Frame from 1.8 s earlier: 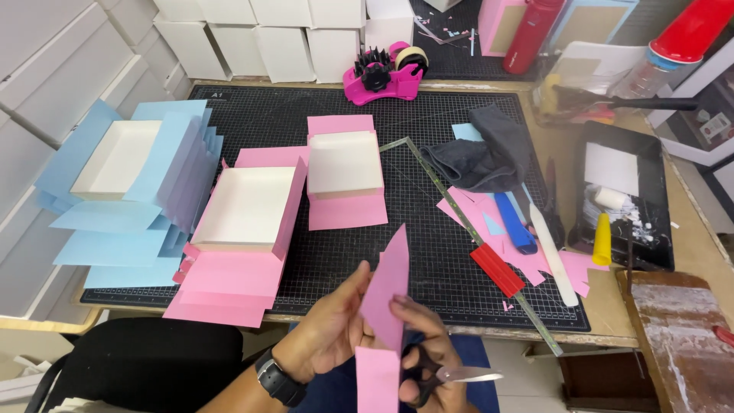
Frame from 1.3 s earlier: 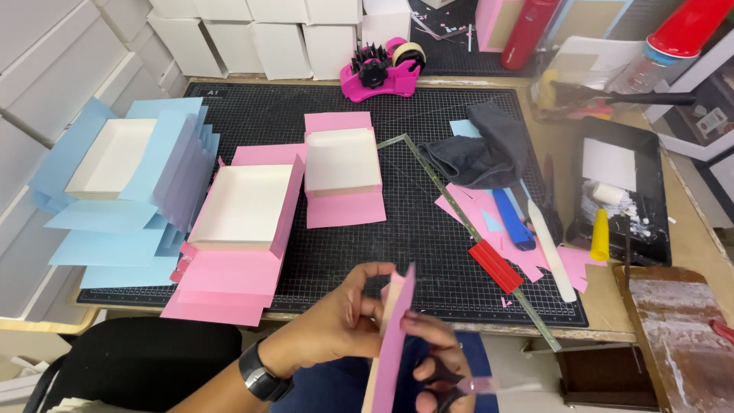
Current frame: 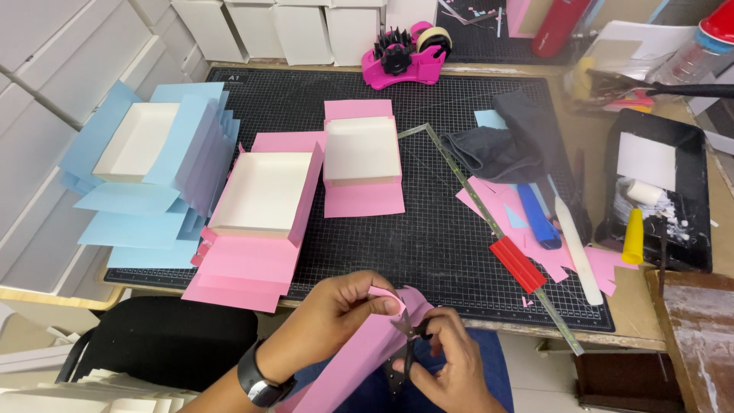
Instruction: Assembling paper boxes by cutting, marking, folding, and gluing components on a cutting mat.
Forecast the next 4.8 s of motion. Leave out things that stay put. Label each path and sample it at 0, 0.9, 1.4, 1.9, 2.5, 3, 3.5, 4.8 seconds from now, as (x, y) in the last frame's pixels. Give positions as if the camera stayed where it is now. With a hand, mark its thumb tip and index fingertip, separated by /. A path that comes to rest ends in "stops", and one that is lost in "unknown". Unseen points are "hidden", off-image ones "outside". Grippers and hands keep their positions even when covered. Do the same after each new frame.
pink paper-wrapped box tray: (358, 356) (369, 356) (451, 327) (445, 322) (395, 325) (395, 327) (404, 321) (375, 349)
small black-handled scissors: (412, 333) (419, 338) hidden hidden (432, 318) (425, 313) (468, 303) (414, 328)
left hand: (397, 303)/(398, 313) (404, 314)/(405, 321) (385, 382)/(399, 397) (427, 406)/(445, 287) (411, 304)/(418, 302) (408, 303)/(418, 298) (403, 318)/(413, 319) (392, 302)/(397, 309)
right hand: (396, 362)/(425, 342) (412, 344)/(429, 346) unknown

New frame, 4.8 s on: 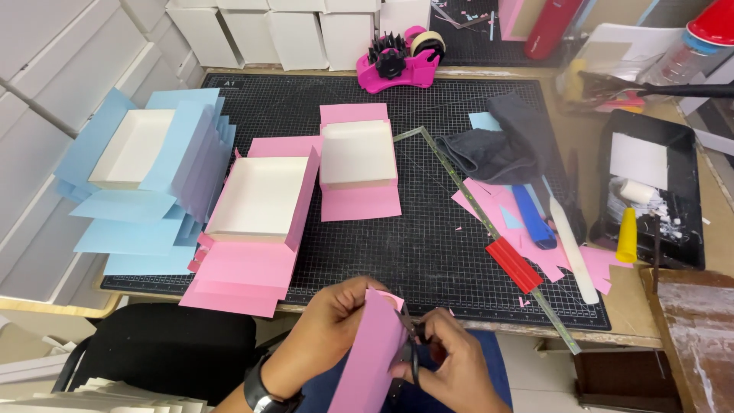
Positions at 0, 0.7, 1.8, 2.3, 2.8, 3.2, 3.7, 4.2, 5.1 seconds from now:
pink paper-wrapped box tray: (372, 353) (375, 348) (390, 278) (381, 279) (381, 278) (386, 274) (393, 273) (392, 277) (392, 243)
small black-handled scissors: (411, 332) (412, 323) (513, 245) (513, 252) stops
pink paper-wrapped box tray: (358, 154) (358, 154) (358, 154) (358, 154) (350, 153) (343, 146) (327, 111) (331, 117) (331, 117)
stack of pink box trays: (257, 208) (257, 208) (257, 208) (231, 193) (242, 195) stops
thin brown glue brush: (657, 252) (657, 252) (657, 252) (657, 252) (657, 252) (657, 252) (657, 252) (657, 252) (678, 251)
left hand: (388, 305)/(393, 313) (389, 301)/(405, 294) (332, 253)/(330, 211) (274, 219)/(281, 192) (343, 204)/(346, 187) (351, 168)/(354, 168) (350, 117)/(349, 96) (455, 293)/(439, 264) (450, 321)/(441, 247)
right hand: (387, 369)/(430, 348) (397, 352)/(436, 355) (519, 272)/(513, 267) (415, 250)/(417, 239) (393, 232)/(390, 217) (414, 248)/(413, 239) (466, 269)/(465, 260) (539, 296)/(548, 291) (662, 253)/(672, 242)

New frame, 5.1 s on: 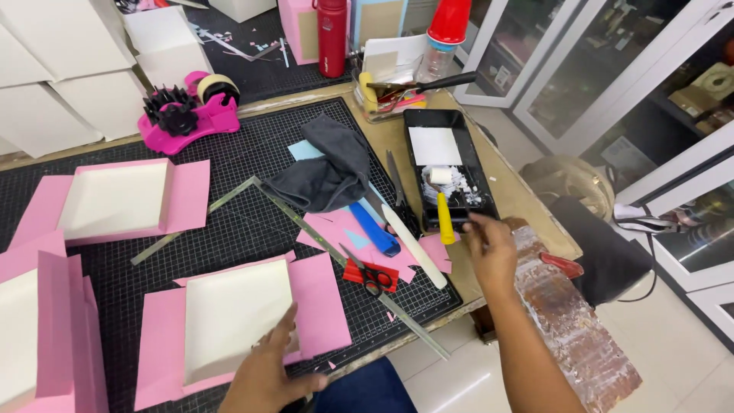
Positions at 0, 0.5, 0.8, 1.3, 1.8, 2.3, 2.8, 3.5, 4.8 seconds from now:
thin brown glue brush: (477, 221) (483, 174) (501, 179) (497, 198) (513, 244) (366, 333) (370, 330) (343, 260) (351, 261)
left hand: (326, 378)/(294, 302) (304, 363)/(293, 322) (305, 361)/(297, 336) (302, 362)/(302, 333) (287, 363)/(310, 352) (297, 363)/(295, 310) (299, 364)/(294, 307) (309, 303)/(290, 280) (304, 304)/(290, 281)
right hand: (468, 228)/(470, 217) (485, 173)/(480, 175) (498, 175)/(492, 180) (498, 193)/(496, 197) (508, 234)/(496, 240) (375, 320)/(368, 330) (373, 322)/(367, 328) (344, 250)/(338, 260) (347, 255)/(342, 262)

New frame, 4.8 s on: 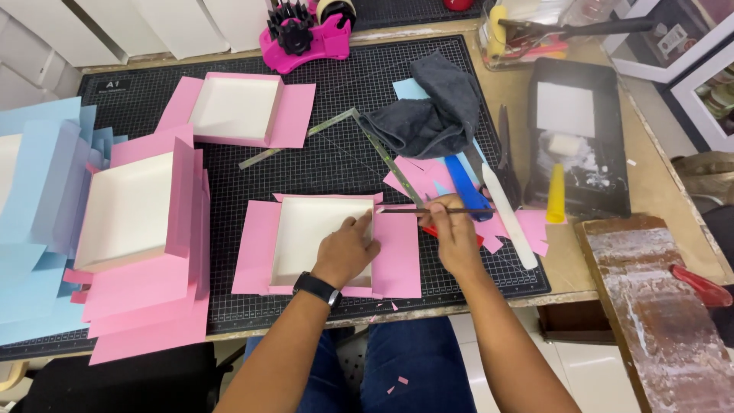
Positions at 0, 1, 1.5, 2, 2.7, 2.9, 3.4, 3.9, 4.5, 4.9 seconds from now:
pink paper-wrapped box tray: (325, 243) (332, 252) (329, 251) (330, 247) (327, 250) (327, 249) (324, 259) stops
thin brown glue brush: (437, 211) (649, 178) (607, 205) (565, 233) (470, 247) (456, 256) (438, 209) (442, 202) (439, 207) (431, 204)
left hand: (377, 242)/(368, 217) (329, 298)/(345, 296) (372, 289)/(367, 269) (368, 296)/(364, 283) (387, 283)/(381, 272) (384, 283)/(378, 271) (376, 257)/(368, 235) (376, 252)/(370, 239) stops
right hand: (435, 203)/(426, 209) (637, 164)/(635, 158) (612, 155)/(607, 155) (564, 224)/(546, 224) (466, 242)/(455, 249) (456, 248)/(446, 255) (435, 200)/(425, 209) (440, 196)/(430, 202) (435, 198)/(425, 205) (429, 198)/(420, 205)

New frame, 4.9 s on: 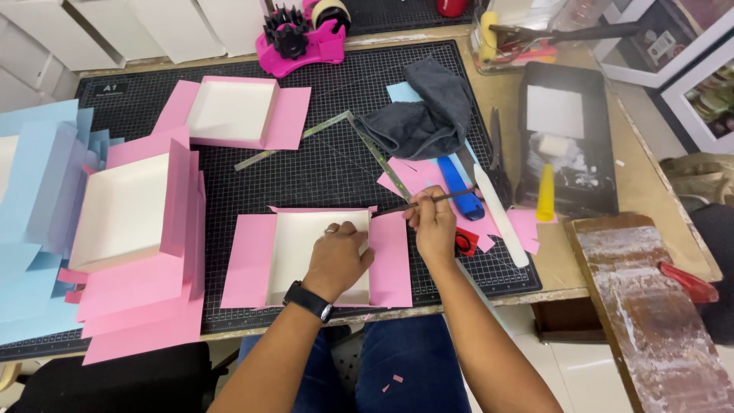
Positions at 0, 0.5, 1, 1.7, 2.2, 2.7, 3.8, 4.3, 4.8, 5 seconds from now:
small black-handled scissors: (461, 240) (461, 240) (443, 230) (442, 219) (451, 217) (462, 214) stops
thin brown glue brush: (425, 202) (631, 195) (574, 209) stops
red plastic squeegee: (461, 240) (461, 240) (461, 240) (461, 240) (433, 234) (428, 241) (431, 265) (377, 292) stops
left hand: (372, 251)/(365, 240) (374, 270)/(365, 267) (367, 308)/(364, 295) (375, 299)/(365, 287) (377, 268)/(362, 288) (370, 261)/(375, 281) (352, 286)/(371, 281) stops
right hand: (423, 196)/(415, 202) (616, 183)/(606, 181) (467, 238)/(466, 224) (445, 223)/(446, 212) (431, 235)/(438, 209) (432, 234)/(436, 203) (442, 265)/(452, 221) (389, 289)/(391, 279) (388, 287)/(388, 274) (394, 283)/(397, 269)

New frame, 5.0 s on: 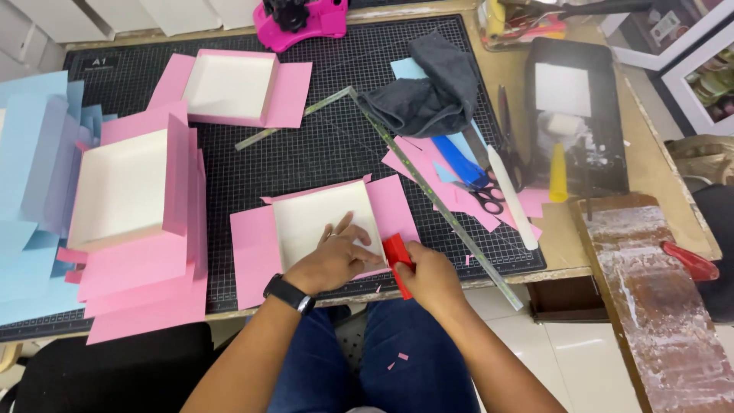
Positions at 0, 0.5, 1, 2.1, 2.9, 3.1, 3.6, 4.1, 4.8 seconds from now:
red plastic squeegee: (400, 264) (426, 253) (407, 286) (426, 366) (370, 337) (366, 339) (438, 240) (382, 192) (360, 175)
left hand: (361, 267)/(379, 265) (359, 266)/(380, 266) (374, 273)/(374, 271) (356, 275)/(370, 266) (359, 260)/(361, 267) (363, 259)/(365, 266) (359, 241)/(355, 238) (348, 190)/(345, 182) (346, 184)/(350, 173)
right hand: (402, 264)/(404, 250) (425, 265)/(428, 252) (423, 282)/(413, 278) (388, 326)/(386, 316) (355, 291)/(355, 287) (358, 283)/(353, 282) (450, 196)/(426, 208) (374, 189)/(384, 183) (358, 177)/(363, 170)

